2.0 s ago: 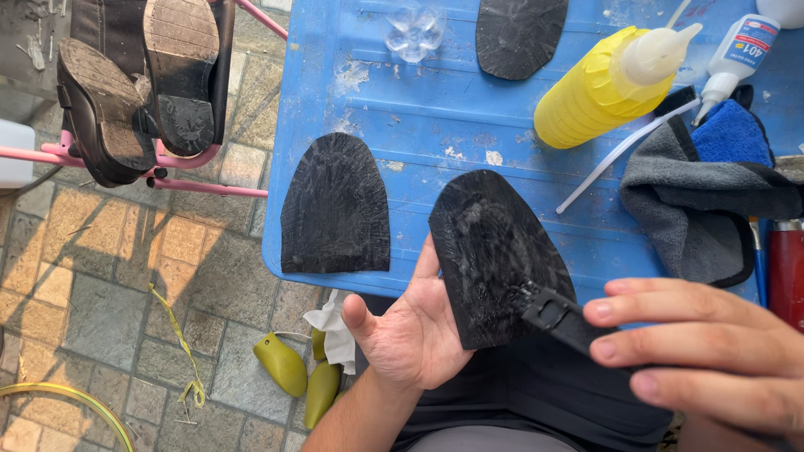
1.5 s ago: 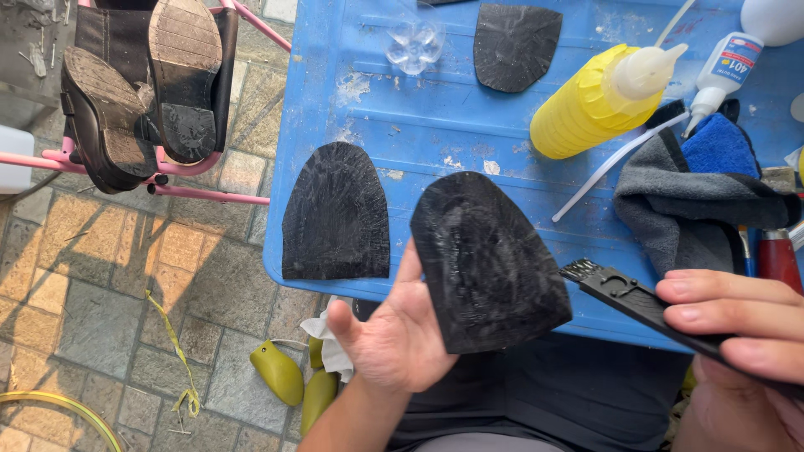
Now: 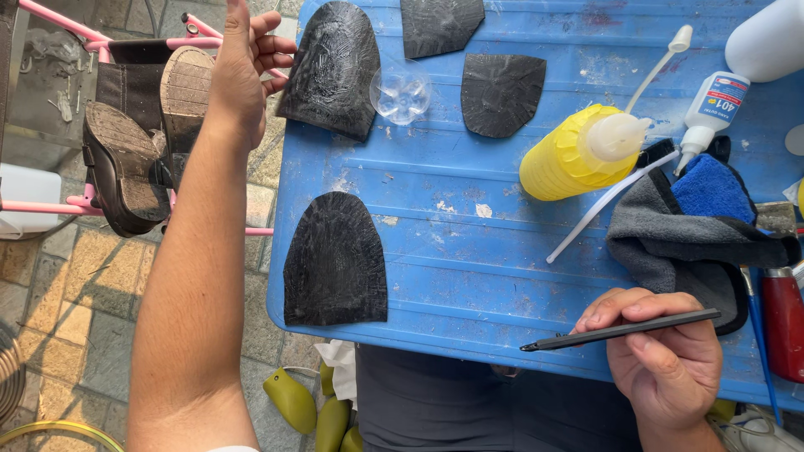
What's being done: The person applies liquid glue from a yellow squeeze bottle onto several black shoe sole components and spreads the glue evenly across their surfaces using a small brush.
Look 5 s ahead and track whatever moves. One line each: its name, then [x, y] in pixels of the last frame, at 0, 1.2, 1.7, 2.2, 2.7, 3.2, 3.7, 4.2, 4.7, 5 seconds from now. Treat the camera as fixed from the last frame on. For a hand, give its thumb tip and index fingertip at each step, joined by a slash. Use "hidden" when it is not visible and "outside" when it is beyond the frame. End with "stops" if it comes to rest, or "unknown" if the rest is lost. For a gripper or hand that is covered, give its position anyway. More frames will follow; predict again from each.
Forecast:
black rubber half sole: [335, 262] [339, 271] [405, 301] [408, 301] [437, 340] [456, 341] [479, 317] [482, 324] [477, 320] [474, 313]
yellow squeeze bottle: [579, 153] [579, 153] [579, 153] [574, 158] [582, 241] [631, 283] [677, 297] [625, 348] [603, 342] [590, 353]
small black brush: [622, 330] [588, 297] [550, 269] [553, 261] [565, 328] [624, 356] [699, 367] hidden hidden hidden
left hand: [231, 10]/[280, 19] [340, 346]/[306, 208] [418, 370]/[353, 222] [408, 303]/[358, 240] [419, 339]/[401, 260] [413, 347]/[448, 306] [340, 341]/[464, 299] [354, 314]/[476, 298] [350, 312]/[473, 292] [346, 309]/[471, 289]
right hand: [638, 337]/[631, 318] [635, 284]/[613, 294] [646, 172]/[518, 185] [605, 167]/[539, 163] [625, 220]/[533, 237] [709, 288]/[622, 262] [728, 327]/[661, 275] [574, 362]/[669, 289] [552, 351]/[663, 301] [555, 372]/[650, 305]

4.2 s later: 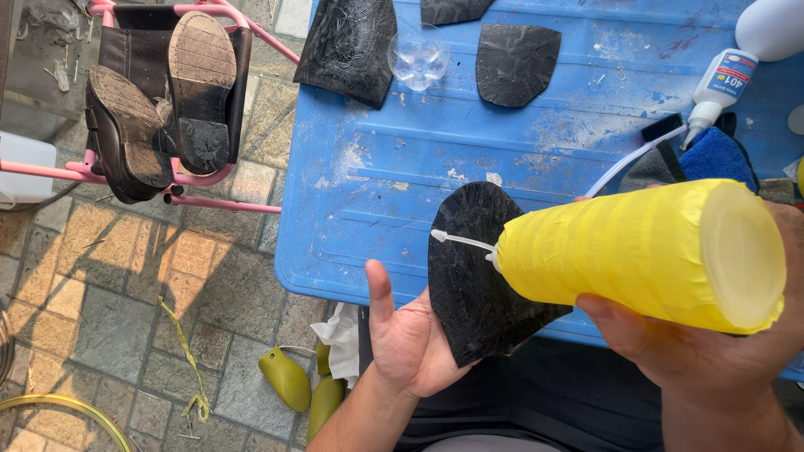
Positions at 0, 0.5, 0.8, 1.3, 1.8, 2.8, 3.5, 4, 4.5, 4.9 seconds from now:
black rubber half sole: [490, 272] [485, 268] [482, 262] [496, 274] [495, 273] [456, 269] [466, 275] [488, 279] [477, 271] [462, 264]
yellow squeeze bottle: [634, 255] [612, 259] [600, 271] [643, 245] [650, 260] [569, 132] [570, 124] stops
small black brush: hidden hidden hidden hidden hidden [573, 229] [672, 271] [566, 252] [617, 261] [646, 263]
left hand: [364, 266]/[484, 250] [360, 264]/[481, 245] [356, 262]/[478, 243] [360, 268]/[484, 257] [358, 265]/[483, 252] [330, 274]/[439, 250] [339, 272]/[456, 256] [357, 274]/[474, 258] [345, 279]/[462, 255] [332, 287]/[444, 243]
right hand: [583, 287]/[676, 212] [560, 286]/[669, 229] [563, 304]/[656, 236] [603, 269]/[672, 217] [600, 283]/[673, 230] [609, 128]/[520, 163] [665, 284]/[665, 254] [553, 255]/[565, 232] [593, 257]/[615, 245] [613, 265]/[638, 256]

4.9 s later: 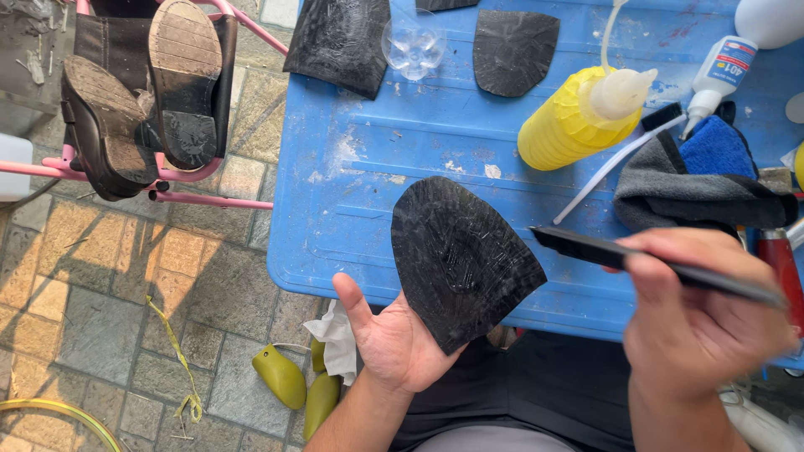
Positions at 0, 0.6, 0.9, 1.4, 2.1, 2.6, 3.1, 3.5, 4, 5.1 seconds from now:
black rubber half sole: [465, 262] [449, 244] [447, 250] [454, 249] [490, 275] [482, 289] [486, 291] [445, 291] [338, 212] [364, 199]
black rubber heel piece: [515, 51] [515, 51] [515, 51] [515, 51] [515, 51] [515, 51] [515, 51] [515, 51] [515, 51] [512, 232]
small black brush: [656, 266] [517, 362] [486, 345] [494, 297] [585, 262] [612, 213] [564, 270] [638, 251] [595, 272] [591, 306]
left hand: [332, 284]/[447, 241] [333, 288]/[439, 226] [338, 305]/[433, 230] [350, 304]/[443, 235] [349, 269]/[475, 252] [339, 272]/[467, 263] [348, 268]/[476, 264] [313, 261]/[430, 246] [336, 187]/[284, 165] [514, 300]/[462, 166]
right hand: [623, 268]/[648, 259] [497, 373]/[506, 338] [462, 357]/[467, 319] [486, 327]/[499, 301] [571, 262]/[563, 238] [587, 221]/[588, 203] [553, 261]/[548, 232] [649, 255]/[640, 249] [620, 253]/[605, 250] [561, 316]/[540, 284]

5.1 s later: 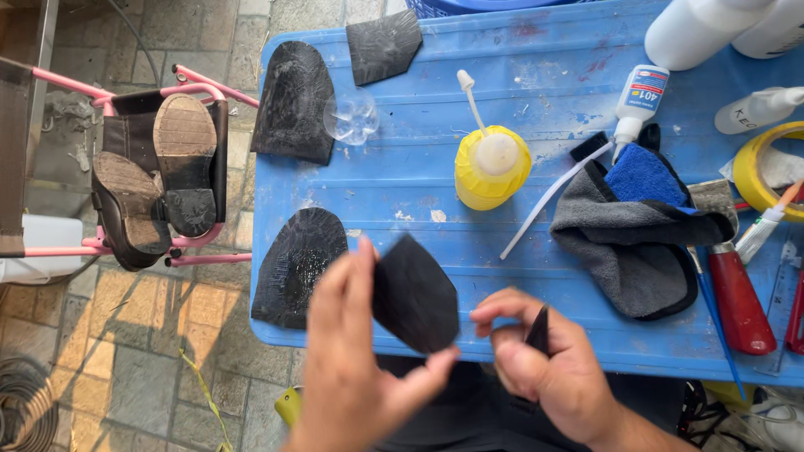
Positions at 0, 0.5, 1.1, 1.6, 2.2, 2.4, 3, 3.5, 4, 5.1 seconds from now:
black rubber heel piece: [415, 295] [487, 349] [508, 355] [513, 364] [518, 369] [523, 371] [528, 373] [526, 372] [523, 359] [457, 355]
small black brush: [538, 342] [588, 365] [592, 363] [600, 358] [603, 355] [603, 355] [601, 355] [599, 356] [606, 356] [562, 318]
left hand: [446, 351]/[358, 243] [459, 384]/[433, 303] [469, 385]/[470, 340] [459, 390]/[464, 345] [442, 378]/[457, 343] [436, 370]/[450, 341] [454, 388]/[462, 377] [411, 353]/[424, 358] [421, 347]/[433, 341] [315, 328]/[470, 285]
right hand: [510, 355]/[488, 323] [542, 373]/[527, 343] [561, 361]/[541, 336] [563, 355]/[548, 337] [570, 352]/[554, 336] [573, 352]/[556, 335] [573, 351]/[556, 336] [573, 350]/[554, 335] [577, 348]/[558, 328] [519, 328]/[507, 294]

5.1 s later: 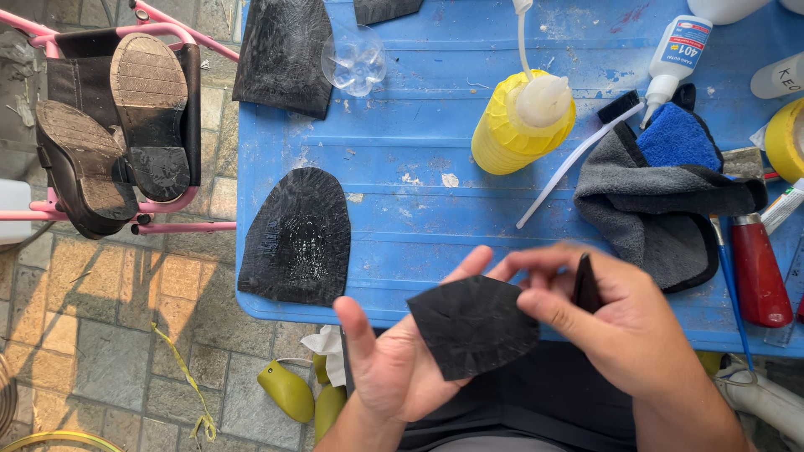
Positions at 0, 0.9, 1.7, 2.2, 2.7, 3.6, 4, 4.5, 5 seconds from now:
black rubber heel piece: [474, 326] [381, 298] [413, 290] [430, 278] [430, 280] [428, 283] [429, 279] [436, 285] [438, 290]
yellow squeeze bottle: [523, 122] [524, 130] [584, 246] [543, 254] [533, 256] [507, 263] [536, 296] [618, 279] [528, 267]
small black brush: [585, 289] [514, 231] [587, 263] [676, 303] [668, 304] [634, 310] [674, 336] [672, 323] [669, 310]
left hand: [325, 295]/[489, 253] [244, 325]/[359, 229] [289, 296]/[402, 219] [314, 285]/[425, 218] [315, 283]/[427, 218] [314, 283]/[427, 216] [306, 283]/[422, 208] [309, 283]/[429, 214] [316, 283]/[440, 218]
right hand: [539, 299]/[525, 264] [564, 131]/[476, 139] [595, 317]/[613, 199] [523, 293]/[582, 215] [507, 291]/[567, 212] [480, 297]/[540, 217] [519, 336]/[571, 248] [583, 302]/[649, 232] [504, 300]/[562, 227]

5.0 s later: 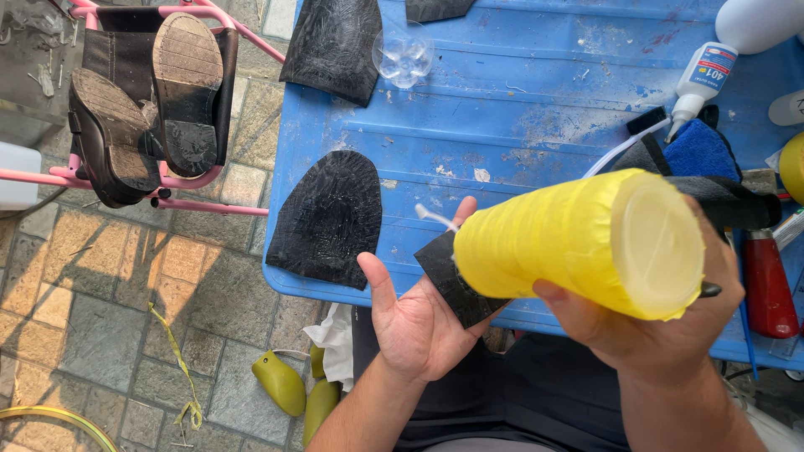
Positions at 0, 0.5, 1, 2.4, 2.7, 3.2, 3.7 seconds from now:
black rubber heel piece: [466, 275] [468, 268] [462, 271] [449, 289] [451, 284] [481, 282] [532, 239]
yellow squeeze bottle: [575, 244] [652, 223] [586, 149] [566, 112] stops
small black brush: [707, 290] [617, 307] [573, 253] [630, 242] [622, 244] [624, 226] [676, 206]
left hand: [350, 257]/[470, 208] [351, 249]/[470, 203] [340, 258]/[455, 204] [375, 268]/[441, 234] [374, 272]/[423, 233] [344, 296]/[463, 242] [347, 301]/[471, 238]
right hand: [545, 278]/[604, 213] [673, 262]/[650, 212] [632, 121]/[554, 125] [620, 246]/[619, 218] [614, 250]/[609, 231] [602, 238]/[602, 220] [637, 204]/[646, 189]

